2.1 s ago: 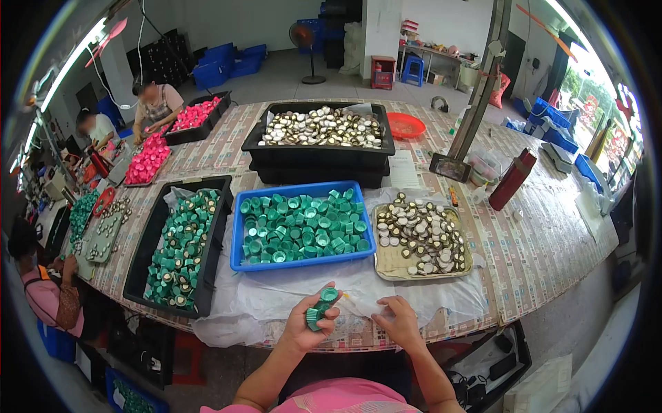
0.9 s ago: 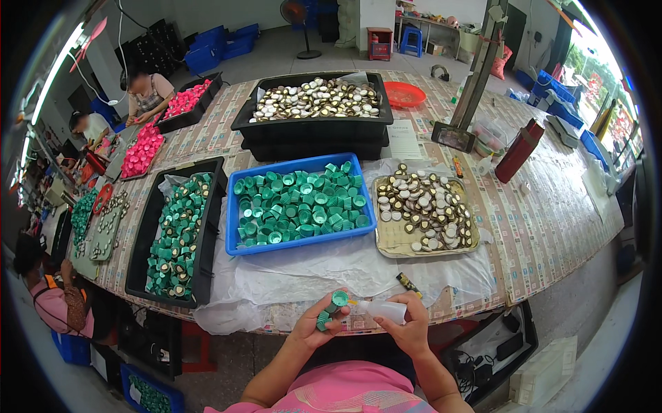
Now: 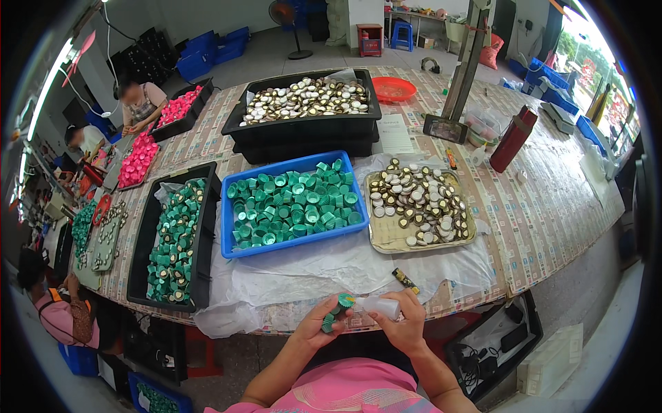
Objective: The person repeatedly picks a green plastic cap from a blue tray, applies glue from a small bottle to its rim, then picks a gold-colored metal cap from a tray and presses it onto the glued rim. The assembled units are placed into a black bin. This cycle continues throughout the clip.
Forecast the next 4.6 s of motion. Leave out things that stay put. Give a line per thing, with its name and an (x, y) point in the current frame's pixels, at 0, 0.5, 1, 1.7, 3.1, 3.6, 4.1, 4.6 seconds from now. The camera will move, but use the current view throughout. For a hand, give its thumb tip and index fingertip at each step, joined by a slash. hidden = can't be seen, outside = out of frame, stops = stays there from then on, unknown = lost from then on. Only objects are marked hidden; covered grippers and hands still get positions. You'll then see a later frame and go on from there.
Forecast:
small white glue bottle: (381, 307) (388, 305) (366, 296) (368, 283) stops
green plastic cap: (345, 300) (339, 298) (325, 294) (330, 295) (346, 306) stops
green plastic cap: (330, 319) (323, 316) (312, 319) (316, 317) (335, 325) stops
left hand: (333, 297)/(346, 296) (326, 297)/(337, 292) (321, 306)/(319, 282) (320, 304)/(325, 282) (339, 307)/(350, 295) (343, 311)/(350, 297) stops
right hand: (370, 312)/(384, 300) (379, 310)/(392, 298) (363, 300)/(376, 290) (395, 222)/(407, 217) (355, 317)/(360, 304) (358, 317)/(362, 306) (357, 319)/(359, 307) (356, 319)/(357, 301)

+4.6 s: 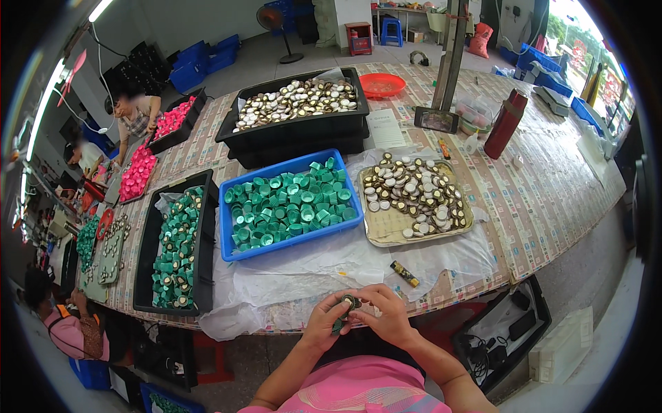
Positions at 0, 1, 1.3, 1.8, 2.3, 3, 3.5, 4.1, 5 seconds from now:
small white glue bottle: (366, 277) (366, 277) (366, 277) (366, 277) (369, 284) (390, 304) (380, 309) (380, 309) (367, 296)
green plastic cap: (350, 303) (261, 280) hidden hidden hidden hidden hidden hidden hidden
green plastic cap: hidden hidden hidden (298, 297) (326, 302) (336, 302) (337, 308) (340, 309) (328, 294)
green plastic cap: (338, 324) hidden hidden (291, 310) (318, 320) (324, 322) (329, 325) (331, 325) (317, 321)
green plastic cap: hidden hidden hidden (290, 318) (315, 328) (323, 330) (326, 333) (328, 332) (317, 328)
gold metal cap: (354, 303) (263, 278) hidden hidden hidden hidden hidden hidden hidden
left hand: (347, 304)/(354, 292) (264, 284)/(260, 274) (166, 270)/(159, 264) (290, 290)/(303, 286) (316, 301)/(331, 290) (323, 299)/(342, 291) (321, 296)/(347, 301) (325, 296)/(348, 304) (326, 305)/(322, 284)
right hand: (356, 314)/(356, 296) (350, 320)/(346, 305) (360, 309)/(358, 297) (385, 287)/(388, 271) (370, 293)/(376, 275) (378, 315)/(390, 295) (369, 319)/(381, 301) (371, 318)/(382, 301) (364, 302)/(375, 290)

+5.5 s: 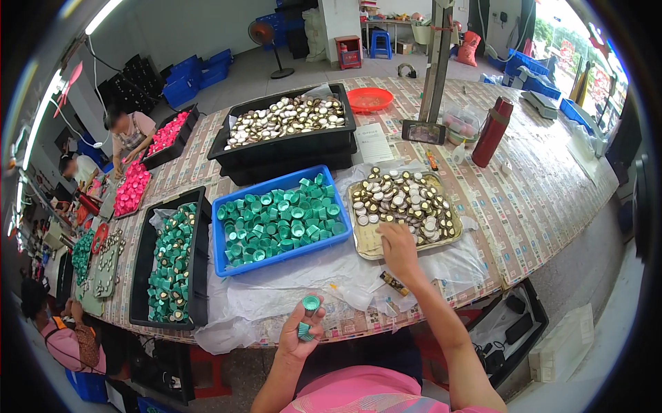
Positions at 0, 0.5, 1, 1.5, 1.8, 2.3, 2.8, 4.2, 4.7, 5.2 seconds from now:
green plastic cap: (310, 304) (322, 307) (326, 313) (326, 313) (330, 308) (335, 312) (340, 316) (343, 321) (344, 320) (333, 322)
green plastic cap: (303, 328) (310, 331) (312, 336) (313, 335) (316, 332) (321, 335) (327, 338) (330, 343) (333, 343) (327, 345)
green plastic cap: (306, 337) (311, 339) (314, 344) (315, 343) (316, 341) (321, 343) (326, 344) hidden hidden hidden
gold metal cap: hidden hidden hidden hidden (375, 232) (342, 311) (344, 315) (348, 321) (346, 318) (334, 321)
left hand: (300, 307)/(309, 295) (310, 307)/(324, 297) (312, 312)/(328, 300) (312, 312)/(325, 302) (313, 310)/(329, 298) (320, 313)/(336, 302) (332, 319)/(342, 305) (339, 324)/(345, 311) (342, 320)/(350, 311) (335, 322)/(338, 314)
right hand: (384, 239)/(379, 233) (377, 225)/(374, 218) (376, 228)/(374, 226) (376, 230)/(379, 227) (371, 237)/(376, 227) (347, 320)/(344, 308) (350, 325)/(348, 312) (353, 330)/(352, 318) (351, 329)/(350, 312) (348, 331)/(347, 318)

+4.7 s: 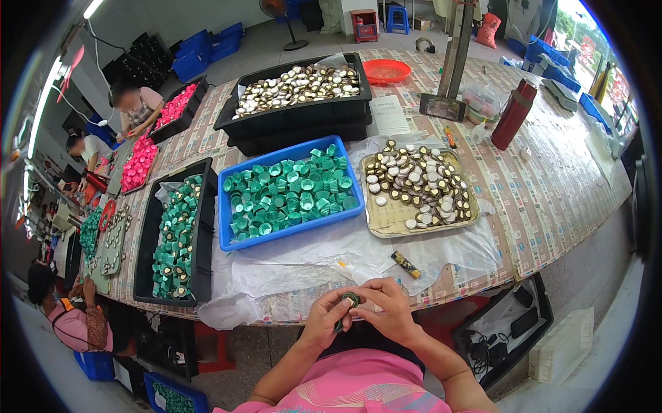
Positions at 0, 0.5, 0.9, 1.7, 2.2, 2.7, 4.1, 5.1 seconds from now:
small white glue bottle: (362, 273) (362, 273) (362, 273) (365, 275) (380, 285) (391, 295) (385, 305) (385, 307)
green plastic cap: (351, 300) (339, 303) (192, 267) hidden hidden hidden hidden hidden
green plastic cap: (338, 325) (331, 327) (322, 314) (305, 288) (334, 300) (339, 293) (343, 297) (347, 299)
green plastic cap: hidden hidden hidden (303, 294) (329, 309) (330, 312) (331, 316) (335, 317)
gold metal cap: (353, 299) (340, 302) (192, 266) hidden hidden hidden hidden hidden
left hand: (349, 301)/(358, 291) (341, 303)/(345, 294) (203, 262)/(200, 258) (292, 279)/(299, 266) (325, 286)/(336, 286) (325, 290)/(344, 280) (329, 294)/(350, 283) (332, 291)/(352, 288)
right hand: (357, 311)/(357, 293) (355, 313)/(354, 300) (356, 312)/(355, 306) (363, 281)/(368, 266) (373, 293)/(379, 278) (379, 304)/(391, 286) (375, 312)/(386, 295) (375, 314)/(386, 299)

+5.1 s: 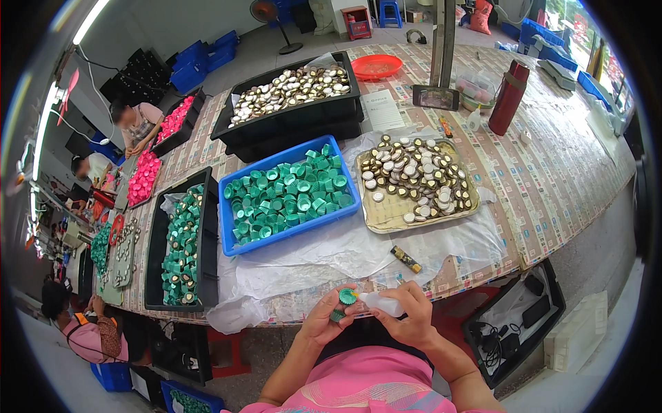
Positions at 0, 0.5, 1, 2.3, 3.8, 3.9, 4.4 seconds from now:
small white glue bottle: (383, 304) (381, 305) (387, 289) (358, 284) stops
green plastic cap: (348, 296) (346, 297) (335, 287) (331, 291) (349, 303) stops
gold metal cap: hidden hidden hidden (377, 208) (352, 303) stops
left hand: (332, 290)/(353, 286) (332, 292)/(352, 287) (337, 298)/(332, 278) (317, 291)/(336, 282) (338, 301)/(354, 292) (339, 301)/(354, 292) (345, 301)/(357, 292)
right hand: (374, 310)/(384, 295) (373, 310)/(383, 295) (378, 298)/(393, 282) (379, 207)/(376, 205) (357, 313)/(356, 300) (357, 313)/(356, 300) (355, 313)/(349, 292)

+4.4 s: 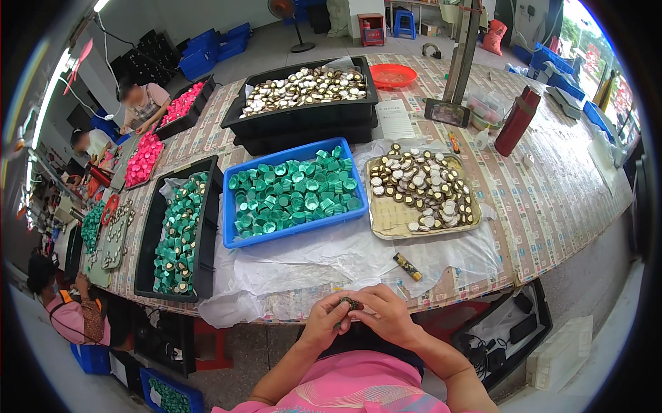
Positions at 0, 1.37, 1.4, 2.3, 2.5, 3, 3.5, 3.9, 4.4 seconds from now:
small white glue bottle: (362, 285) (362, 285) (362, 285) (390, 297) (389, 300) (387, 301) (385, 304) (390, 290) (367, 282)
green plastic cap: hidden (252, 266) (259, 265) (343, 292) (346, 292) (350, 293) (349, 293) (340, 289) (338, 291)
left hand: (347, 303)/(358, 295) (238, 257)/(238, 249) (254, 260)/(252, 250) (328, 287)/(341, 279) (334, 290)/(346, 281) (340, 295)/(348, 284) (344, 299)/(343, 286) (337, 298)/(331, 286) (329, 298)/(334, 278)
right hand: (356, 315)/(352, 295) (364, 290)/(365, 278) (363, 292)/(365, 279) (378, 305)/(395, 289) (378, 307)/(393, 293) (378, 308)/(390, 293) (379, 310)/(388, 295) (381, 295)/(397, 283) (365, 283)/(368, 272)

